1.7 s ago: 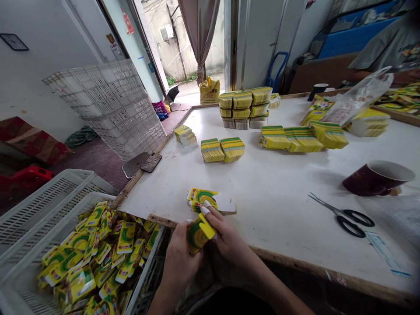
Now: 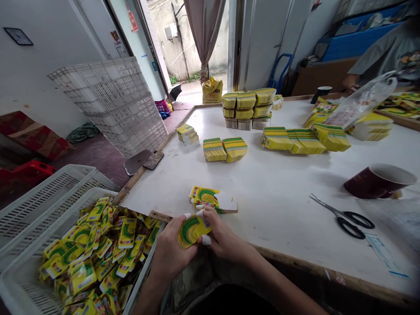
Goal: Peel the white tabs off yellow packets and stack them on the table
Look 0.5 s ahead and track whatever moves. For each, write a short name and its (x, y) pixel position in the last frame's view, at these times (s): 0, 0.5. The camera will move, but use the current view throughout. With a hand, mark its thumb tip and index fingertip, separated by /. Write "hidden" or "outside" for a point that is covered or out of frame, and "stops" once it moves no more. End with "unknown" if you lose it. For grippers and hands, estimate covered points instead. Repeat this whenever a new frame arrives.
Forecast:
yellow and green packet: (194, 229) (125, 211)
left hand: (195, 237)/(189, 217) (142, 218)/(116, 214)
right hand: (201, 237)/(196, 218) (223, 206)/(216, 192)

